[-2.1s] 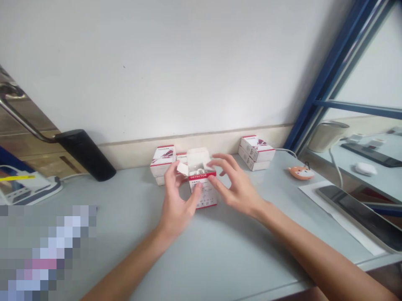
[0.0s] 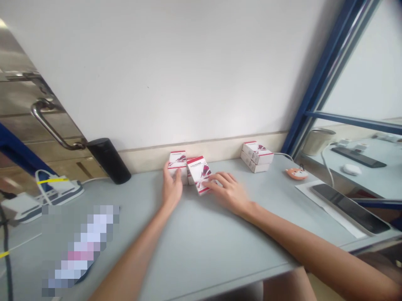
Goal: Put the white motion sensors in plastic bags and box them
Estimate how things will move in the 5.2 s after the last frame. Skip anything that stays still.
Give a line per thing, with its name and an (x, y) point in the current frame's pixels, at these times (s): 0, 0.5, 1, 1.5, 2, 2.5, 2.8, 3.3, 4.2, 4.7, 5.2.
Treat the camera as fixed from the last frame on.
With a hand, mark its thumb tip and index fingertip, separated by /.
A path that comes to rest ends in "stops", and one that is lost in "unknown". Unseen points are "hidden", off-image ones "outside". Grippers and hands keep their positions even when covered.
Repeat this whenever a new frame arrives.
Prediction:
white and red cardboard box: (200, 175) (194, 162) stops
white and red cardboard box: (258, 153) (258, 153) (258, 153) (251, 148) (228, 181) (229, 181) (229, 183) (228, 176) (224, 187) (227, 186) (222, 185)
left hand: (179, 169)/(170, 162) (176, 170)/(169, 162) (179, 170)/(169, 160) (219, 195)/(222, 180) (217, 187)/(210, 174) (205, 177)/(211, 183) (200, 178)/(202, 170) (212, 187)/(208, 176) (221, 204)/(228, 188) (220, 198)/(227, 193) (216, 192)/(223, 180)
right hand: (216, 187)/(203, 184) (199, 168)/(191, 164) (229, 150)/(224, 148) (253, 153)/(257, 146) (241, 167)/(242, 179) (242, 164)/(241, 176) (242, 164)/(243, 177) (241, 165)/(239, 175) (234, 180)/(231, 171) (241, 172)/(242, 173) (236, 178)/(228, 181)

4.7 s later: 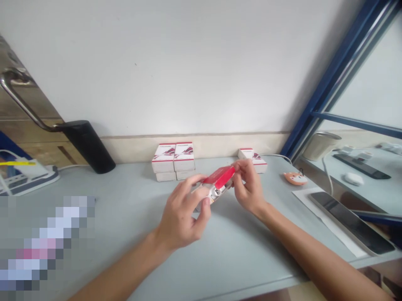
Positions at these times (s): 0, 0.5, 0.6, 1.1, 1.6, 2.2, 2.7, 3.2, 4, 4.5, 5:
white and red cardboard box: (215, 186) (210, 185) (208, 184) (207, 187) (206, 187) (221, 185) (217, 183) (212, 182) (224, 172) (223, 172) (219, 171)
small white mounting bracket: (214, 192) (210, 187) (208, 183) (207, 184) (206, 184) (221, 202) (216, 196) (199, 180) (214, 153) hidden hidden
left hand: (204, 201)/(213, 196) (201, 194)/(211, 180) (203, 192)/(209, 177) (208, 190)/(208, 180) (201, 191)/(206, 191) (208, 203)/(220, 206) (206, 200)/(216, 199) (197, 189)/(202, 186) (217, 155)/(214, 155) (219, 156)/(217, 163) (219, 180)/(212, 162)
right hand: (233, 172)/(234, 174) (226, 178)/(217, 181) (223, 180)/(215, 179) (223, 186)/(220, 189) (223, 179)/(219, 182) (228, 181)/(228, 197) (226, 181)/(216, 181) (227, 178)/(219, 180) (237, 162)/(239, 167) (237, 161)/(233, 165) (234, 170)/(232, 162)

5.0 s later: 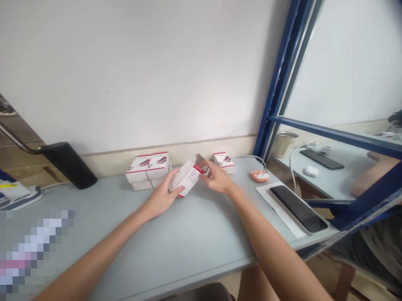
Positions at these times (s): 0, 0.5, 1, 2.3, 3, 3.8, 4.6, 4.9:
white and red cardboard box: (186, 178) (173, 185) (173, 189) (180, 188) (145, 198) stops
white motion sensor: hidden hidden hidden hidden (196, 170) (176, 189) (180, 202) (176, 206)
clear plastic bag: hidden hidden hidden hidden (196, 166) (174, 185) (182, 179) (186, 174)
left hand: (183, 185)/(180, 170) (167, 194)/(163, 177) (169, 201)/(166, 185) (169, 199)/(176, 184) (158, 189)/(162, 174) (169, 195)/(177, 189) (175, 200)/(186, 199) (174, 202)/(185, 198)
right hand: (200, 175)/(199, 169) (199, 174)/(200, 173) (200, 180)/(200, 177) (194, 179)/(194, 179) (210, 157)/(211, 163) (186, 169)/(190, 173) (197, 153)/(201, 161) (203, 156)/(204, 159)

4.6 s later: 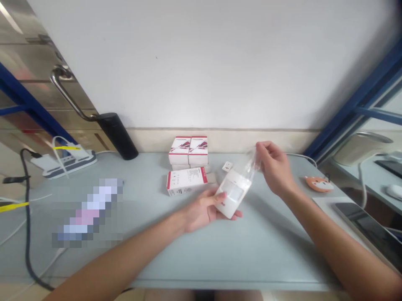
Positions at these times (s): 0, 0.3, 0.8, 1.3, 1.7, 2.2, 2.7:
white motion sensor: (231, 195) (225, 198) (224, 197) (224, 200) (224, 195) (226, 195) (223, 193)
clear plastic bag: (244, 173) (240, 167) (234, 164) (233, 161) stops
left hand: (227, 192)/(235, 192) (224, 194)/(232, 190) (217, 185)/(235, 190) (214, 190)/(233, 194) (214, 188)/(231, 188) (217, 186)/(234, 194) (216, 182)/(231, 194)
right hand: (258, 142)/(257, 152) (259, 146)/(255, 150) (248, 155)/(253, 157) (248, 159)/(248, 152) (230, 170)/(238, 183) (250, 154)/(262, 166) (266, 146)/(275, 159)

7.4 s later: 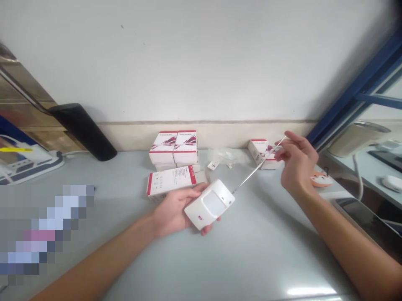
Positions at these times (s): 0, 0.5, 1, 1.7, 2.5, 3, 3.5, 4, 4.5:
white motion sensor: (209, 205) (202, 200) (204, 197) (202, 193) (209, 199) (212, 207) (208, 201) (201, 192) (203, 193)
clear plastic bag: (226, 158) (226, 158) (226, 158) (230, 159) (234, 162) (234, 166) (237, 165) (226, 162) (217, 162)
left hand: (203, 193)/(219, 191) (193, 189)/(212, 193) (194, 187)/(213, 188) (195, 184)/(212, 185) (200, 189)/(220, 189) (205, 193)/(225, 197) (200, 189)/(220, 191) (191, 183)/(210, 177) (193, 185)/(208, 173)
right hand: (281, 145)/(284, 134) (250, 172)/(246, 150) (239, 168)/(234, 153) (252, 155)/(251, 154) (255, 153)/(254, 150) (257, 153)/(255, 151) (257, 151)/(257, 150) (249, 157)/(248, 151) (230, 181)/(221, 174)

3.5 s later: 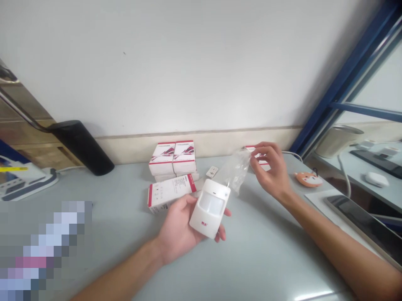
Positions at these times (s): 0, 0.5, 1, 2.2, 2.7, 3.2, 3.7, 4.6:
white motion sensor: (210, 208) (203, 200) (204, 201) (203, 200) (213, 199) (215, 195) (219, 195) (218, 201)
clear plastic bag: (234, 171) (224, 169) (216, 168) (218, 165) (219, 172) (217, 183) (221, 188) (220, 197)
left hand: (201, 197)/(220, 198) (192, 191)/(210, 185) (194, 194)/(208, 181) (199, 190)/(209, 187) (205, 200)/(210, 183) (211, 204)/(212, 180) (216, 214)/(218, 192) (222, 216)/(217, 198)
right hand: (251, 158)/(251, 156) (245, 164)/(243, 157) (229, 187)/(221, 181) (231, 200)/(223, 200) (226, 187)/(222, 188) (227, 194)/(229, 191) (227, 210)/(224, 195) (225, 218)/(219, 211)

